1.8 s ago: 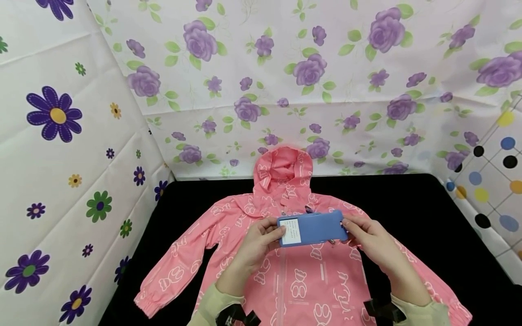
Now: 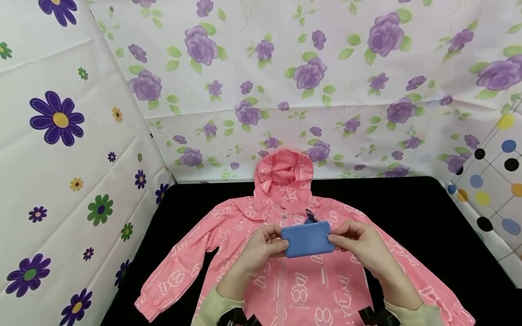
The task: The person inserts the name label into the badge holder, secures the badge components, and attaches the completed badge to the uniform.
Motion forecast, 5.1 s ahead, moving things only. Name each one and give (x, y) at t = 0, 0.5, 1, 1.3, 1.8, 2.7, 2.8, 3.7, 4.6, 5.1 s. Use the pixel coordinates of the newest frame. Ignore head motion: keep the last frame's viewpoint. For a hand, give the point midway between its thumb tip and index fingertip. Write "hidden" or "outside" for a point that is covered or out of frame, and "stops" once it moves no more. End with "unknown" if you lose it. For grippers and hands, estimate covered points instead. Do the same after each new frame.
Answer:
blue badge holder: (308, 239) (307, 240) (301, 240) (296, 235) stops
metal badge clip with strap: (332, 244) (332, 244) (332, 244) (332, 244) (332, 244) (331, 245) (332, 245) (328, 242) (329, 234) (331, 230)
left hand: (285, 239) (285, 238) (288, 236) (283, 230) stops
right hand: (325, 235) (322, 235) (318, 232) (325, 222) (330, 231) (327, 245) (328, 245) (329, 239) (331, 229) (333, 221)

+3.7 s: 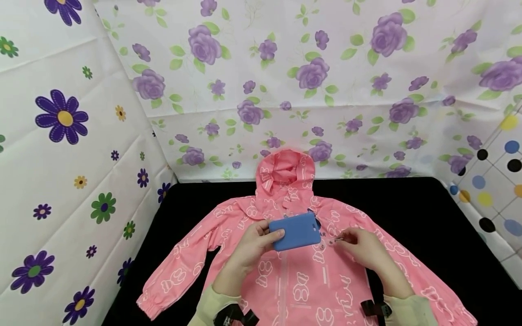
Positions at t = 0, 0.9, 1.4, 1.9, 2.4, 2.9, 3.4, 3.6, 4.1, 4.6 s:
blue badge holder: (295, 232) (295, 232) (295, 231) (295, 232) (296, 233) (297, 234) (298, 234) (297, 234) (298, 236) (314, 248)
metal badge clip with strap: (330, 242) (331, 233) (333, 230) (331, 227) (332, 225) (332, 225) (328, 226) (326, 227) (326, 230) (322, 233)
right hand: (331, 238) (332, 229) (334, 221) (333, 220) (335, 219) (335, 217) (331, 218) (327, 219) (326, 222) (323, 226)

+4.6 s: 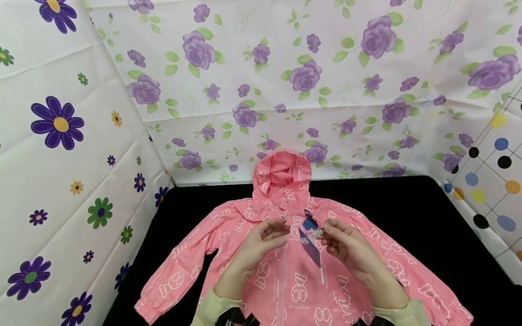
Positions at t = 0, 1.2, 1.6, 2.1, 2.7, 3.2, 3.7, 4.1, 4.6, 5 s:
blue badge holder: (310, 248) (298, 259) (290, 263) (287, 265) (283, 272) (282, 269) (282, 267) (283, 268) (283, 270) (285, 272)
metal badge clip with strap: (318, 233) (310, 243) (308, 245) (308, 242) (306, 244) (304, 244) (304, 241) (304, 242) (305, 245) (306, 250)
left hand: (283, 229) (294, 248) (295, 250) (294, 247) (295, 249) (294, 247) (293, 245) (294, 246) (294, 248) (296, 253)
right hand: (319, 225) (311, 235) (310, 239) (309, 236) (307, 238) stops

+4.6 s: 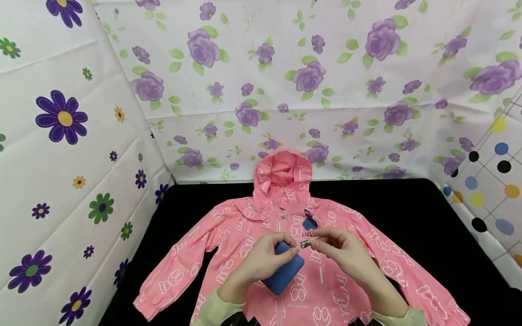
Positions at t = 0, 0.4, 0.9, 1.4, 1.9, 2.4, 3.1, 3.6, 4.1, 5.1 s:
blue badge holder: (283, 269) (285, 271) (286, 266) (286, 270) (287, 276) (288, 271) (291, 274) (293, 271) (304, 266) (302, 271)
left hand: (295, 247) (296, 253) (294, 247) (297, 244) (292, 251) (290, 247) (293, 251) (294, 250) (294, 243) (306, 229)
right hand: (306, 236) (307, 239) (312, 236) (314, 236) (313, 235) (310, 232) (311, 232) (312, 232) (314, 230) (315, 229)

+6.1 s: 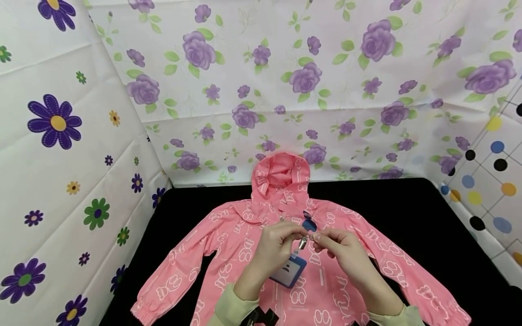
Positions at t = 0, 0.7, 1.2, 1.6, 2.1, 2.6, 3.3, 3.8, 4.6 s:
blue badge holder: (287, 270) (287, 271) (288, 272) (288, 269) (287, 273) (296, 277) (290, 272) (331, 254) (307, 262)
metal badge clip with strap: (303, 244) (302, 244) (303, 244) (302, 244) (302, 245) (306, 244) (302, 246) (313, 243) (304, 242)
left hand: (300, 231) (299, 230) (298, 231) (296, 230) (295, 232) (301, 232) (298, 233) (297, 243) (298, 237)

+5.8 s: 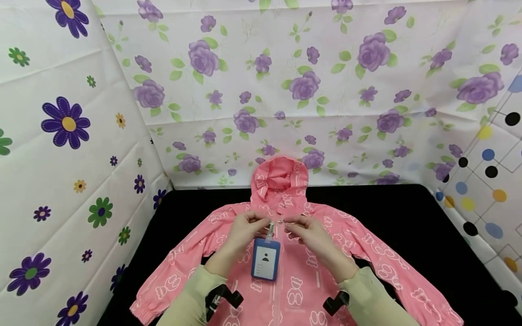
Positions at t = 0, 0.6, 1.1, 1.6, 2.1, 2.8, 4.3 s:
blue badge holder: (265, 260) (251, 269) (253, 268) (254, 266) (256, 266) stops
metal badge clip with strap: (271, 229) (256, 238) (259, 239) (260, 236) stops
left hand: (268, 218) (253, 227) (255, 229) (256, 228) stops
right hand: (281, 221) (265, 222) (260, 222) (262, 220) (262, 218) (262, 220) (263, 223)

